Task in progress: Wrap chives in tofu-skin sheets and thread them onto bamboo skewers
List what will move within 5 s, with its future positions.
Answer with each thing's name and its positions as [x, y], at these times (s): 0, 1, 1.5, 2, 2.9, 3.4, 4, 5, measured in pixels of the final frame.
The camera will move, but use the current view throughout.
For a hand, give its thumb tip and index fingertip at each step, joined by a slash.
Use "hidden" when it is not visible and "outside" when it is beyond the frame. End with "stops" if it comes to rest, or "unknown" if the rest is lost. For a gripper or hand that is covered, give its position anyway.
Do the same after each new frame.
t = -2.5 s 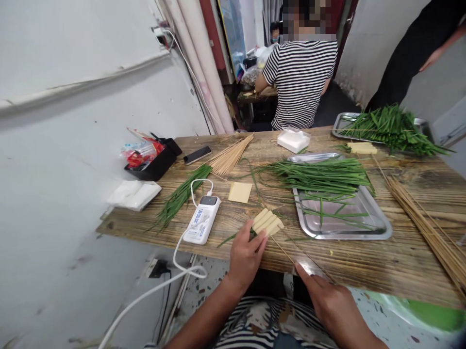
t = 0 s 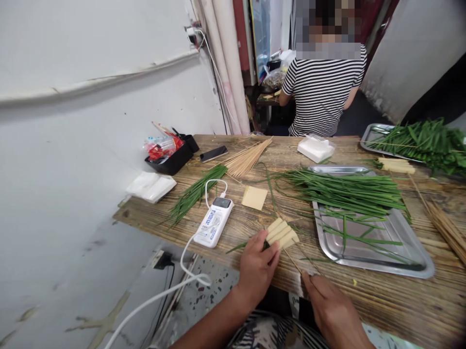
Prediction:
bamboo skewer of tofu-skin chive rolls: [281, 235] [281, 233] [280, 233] [279, 234] [360, 186] [382, 174] [400, 164] [400, 164]
left hand: [276, 250]/[279, 245] [276, 249]/[279, 243] [275, 250]/[279, 245] [273, 259]/[276, 244] [260, 259]/[260, 243] [268, 256]/[275, 241] [268, 257]/[274, 244] [269, 259]/[274, 245]
right hand: [315, 290]/[298, 273] [314, 281]/[294, 268] [303, 271]/[290, 271] [326, 295]/[330, 279] [440, 267]/[431, 280] unknown

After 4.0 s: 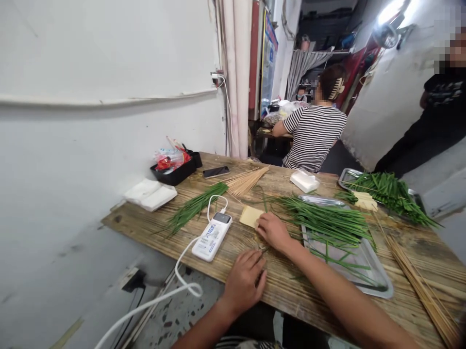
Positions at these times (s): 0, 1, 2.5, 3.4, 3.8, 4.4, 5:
square tofu-skin sheet: [251, 217] [249, 217] [271, 249] stops
small bunch of green chives: hidden hidden hidden hidden [361, 241] [356, 269] [356, 253]
left hand: [263, 272]/[269, 260] [264, 273]/[269, 260] [273, 272]/[282, 269] [301, 281]/[316, 278] [346, 252]/[352, 245] [398, 265]/[382, 272] [371, 246]/[363, 252]
right hand: [258, 229]/[259, 229] [258, 218]/[258, 225] [356, 237]/[357, 239] [363, 243]/[363, 249] [374, 250]/[370, 252] [417, 269]/[406, 240] [367, 252]/[364, 255]

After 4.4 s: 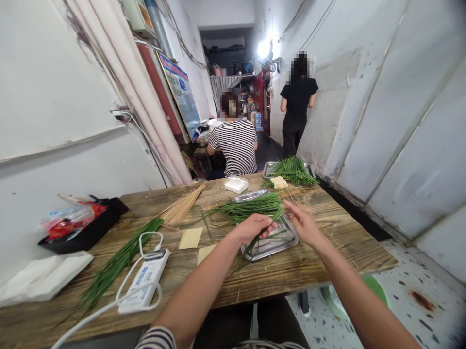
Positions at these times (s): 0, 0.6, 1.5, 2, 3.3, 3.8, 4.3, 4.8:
small bunch of green chives: [259, 236] [254, 224] [264, 220] [264, 229] [264, 231] [269, 226] [265, 229] [263, 224]
left hand: [276, 219]/[276, 228] [259, 215]/[259, 221] [262, 217]/[265, 226] [274, 221]/[270, 232] [263, 233]/[262, 245] [262, 233]/[265, 233] [260, 231]/[261, 241] [259, 226]/[256, 236]
right hand: [292, 215]/[283, 200] [280, 218]/[280, 221] [274, 219]/[276, 223] [282, 215]/[281, 207] [266, 234]/[270, 237] [272, 228]/[278, 235] [268, 234]/[270, 236] [268, 229]/[273, 232]

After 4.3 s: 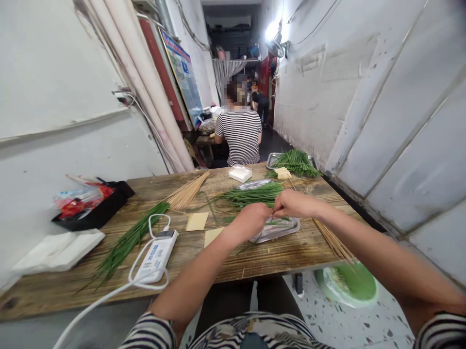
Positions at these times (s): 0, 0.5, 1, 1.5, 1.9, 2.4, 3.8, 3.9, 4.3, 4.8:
small bunch of green chives: [272, 213] [270, 209] [267, 203] [264, 202] [262, 207] [253, 212] [244, 211] [245, 209] [242, 212] [209, 239]
left hand: [267, 216]/[267, 224] [267, 210]/[263, 220] [265, 202]/[263, 212] [265, 196]/[272, 204] [261, 205]/[263, 216] [258, 210]/[252, 220] [245, 203]/[250, 208] [244, 203]/[251, 206] [243, 204]/[247, 207] [215, 234]/[214, 242]
right hand: [274, 218]/[276, 220] [275, 214]/[279, 217] [268, 204]/[279, 210] [263, 195]/[266, 205] [259, 208]/[267, 211] [253, 214]/[252, 210] [252, 214]/[247, 212] [249, 219]/[244, 214] [243, 230]/[234, 218] [212, 237]/[210, 239]

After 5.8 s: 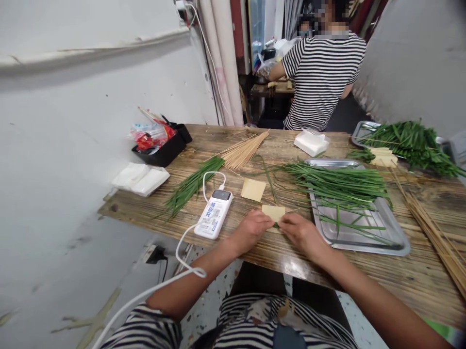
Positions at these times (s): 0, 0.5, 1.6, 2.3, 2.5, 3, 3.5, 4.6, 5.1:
square tofu-skin sheet: [274, 214] [275, 217] [274, 220] [276, 220] [277, 222] [277, 222] [279, 223] stops
right hand: [286, 226]/[280, 227] [278, 233]/[273, 225] [278, 224]/[279, 228] [276, 228]/[275, 233] [275, 230]/[274, 234] [275, 229]/[274, 232] [280, 238]/[273, 235] [273, 228]/[278, 236] [275, 229]/[280, 236]

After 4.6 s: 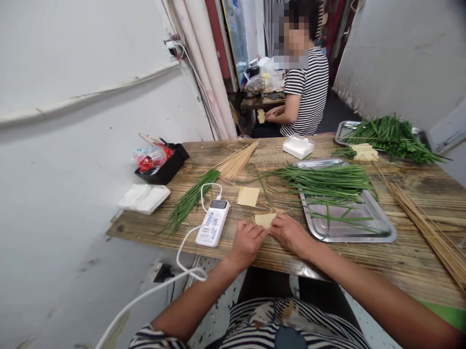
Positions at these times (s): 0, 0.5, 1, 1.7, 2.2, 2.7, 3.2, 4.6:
left hand: [264, 236]/[270, 232] [266, 231]/[268, 236] [268, 229]/[269, 232] [267, 229]/[268, 232] [268, 229]/[266, 234] [268, 229]/[266, 233] [268, 224]/[265, 234] [264, 226]/[266, 226]

